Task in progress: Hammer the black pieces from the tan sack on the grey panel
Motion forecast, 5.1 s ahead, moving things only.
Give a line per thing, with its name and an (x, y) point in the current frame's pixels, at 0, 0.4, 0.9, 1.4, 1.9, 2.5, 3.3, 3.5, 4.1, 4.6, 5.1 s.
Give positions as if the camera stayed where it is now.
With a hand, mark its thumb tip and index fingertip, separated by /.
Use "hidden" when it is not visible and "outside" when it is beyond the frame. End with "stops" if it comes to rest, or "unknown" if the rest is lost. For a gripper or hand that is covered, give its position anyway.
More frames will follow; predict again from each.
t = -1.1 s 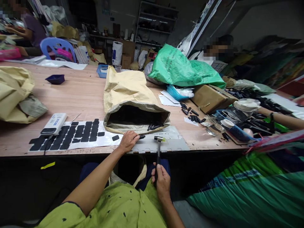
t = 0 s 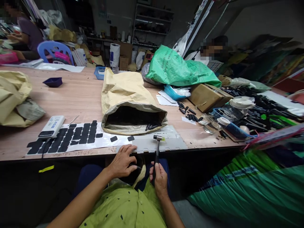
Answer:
small hammer with yellow tip and black handle: (156, 159) (157, 159) (156, 158) (156, 158) (150, 159) (149, 159) (158, 159) (158, 159) (158, 158) (158, 159) (155, 158)
black plastic piece: hidden hidden (128, 123) (138, 139) (137, 140) (136, 140) (136, 167) hidden hidden hidden hidden
left hand: (137, 166)/(137, 163) (124, 117)/(123, 118) (129, 126)/(129, 124) (137, 142)/(137, 139) (137, 142)/(137, 139) (137, 142)/(137, 139) (136, 169)/(135, 165) (137, 157)/(136, 154) (123, 120)/(121, 119) (135, 140)/(135, 137) (137, 141)/(137, 139)
right hand: (156, 163)/(151, 163) (156, 163)/(151, 163) (156, 162)/(151, 163) (154, 165)/(151, 164) (151, 169)/(151, 162) (149, 169)/(149, 162) (158, 163)/(154, 162) stops

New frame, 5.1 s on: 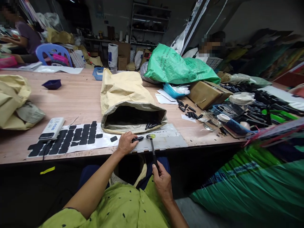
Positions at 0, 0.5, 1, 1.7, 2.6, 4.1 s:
left hand: (137, 141)/(137, 139) (137, 141)/(138, 139) (137, 141)/(137, 139) (138, 141)/(137, 142) (141, 147)/(140, 146) (136, 140)/(137, 138)

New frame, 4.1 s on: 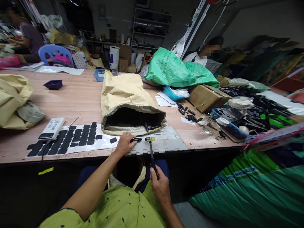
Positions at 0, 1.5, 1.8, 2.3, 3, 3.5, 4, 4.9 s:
small hammer with yellow tip and black handle: hidden (159, 159) (159, 159) (158, 159) (158, 159) (158, 158) (155, 159) (150, 159)
black plastic piece: (136, 140) (137, 141) (138, 146) hidden hidden hidden hidden hidden
black plastic piece: (146, 127) (146, 127) (146, 127) (146, 127) (145, 125) (137, 141) stops
left hand: (135, 141)/(137, 139) (136, 143)/(137, 140) (138, 149)/(138, 147) (142, 145)/(141, 143) (144, 129)/(143, 129) (137, 143)/(136, 141) stops

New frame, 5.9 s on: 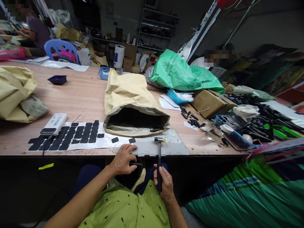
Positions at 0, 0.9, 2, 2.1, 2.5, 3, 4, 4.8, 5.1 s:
small hammer with yellow tip and black handle: (160, 163) (160, 162) (154, 162) (154, 161) (152, 161) (150, 161) (157, 164) stops
black plastic piece: hidden hidden (138, 142) (137, 142) (138, 142) (138, 142) (135, 159) hidden hidden
left hand: (136, 168)/(136, 164) (136, 126)/(134, 127) (138, 144)/(137, 141) (138, 144)/(138, 141) (138, 144)/(137, 141) (138, 144)/(138, 142) (137, 162)/(137, 159) (142, 127)/(141, 125) (141, 128)/(141, 126)
right hand: (160, 167)/(155, 166) (160, 166)/(154, 165) (152, 171)/(150, 168) unknown

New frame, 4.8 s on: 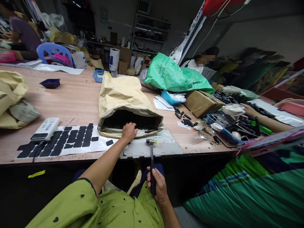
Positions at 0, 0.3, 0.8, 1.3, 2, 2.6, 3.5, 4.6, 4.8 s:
small hammer with yellow tip and black handle: (152, 165) (152, 164) (152, 165) (148, 164) (143, 163) (154, 165) stops
black plastic piece: hidden (136, 128) (136, 144) (135, 144) (134, 143) (135, 144) hidden hidden hidden
left hand: (137, 129)/(136, 126) (136, 130)/(136, 128) (134, 146)/(135, 143) (133, 145)/(135, 143) (134, 146)/(135, 142) (133, 146)/(134, 143) (137, 139)/(139, 134) (132, 131)/(133, 128) (132, 133)/(135, 129)

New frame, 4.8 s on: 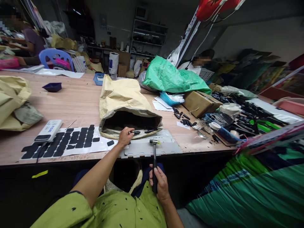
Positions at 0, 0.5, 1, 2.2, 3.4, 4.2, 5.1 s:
small hammer with yellow tip and black handle: (155, 165) (155, 163) (149, 159) (156, 162) (156, 162) (152, 158) (154, 162)
black plastic piece: (135, 132) (134, 142) (134, 142) (135, 146) hidden hidden hidden
black plastic piece: hidden hidden hidden hidden (148, 132) (136, 143) (136, 144)
left hand: (133, 133)/(135, 130) (133, 144)/(134, 141) (134, 144)/(135, 141) (136, 149)/(135, 147) (146, 135)/(145, 133) (136, 145)/(136, 143) (136, 146)/(136, 143)
right hand: (155, 167)/(150, 165) (155, 168)/(150, 166) (148, 168)/(148, 163) (155, 164)/(151, 164) (155, 164)/(150, 164) (151, 166)/(150, 162) (153, 161)/(149, 162)

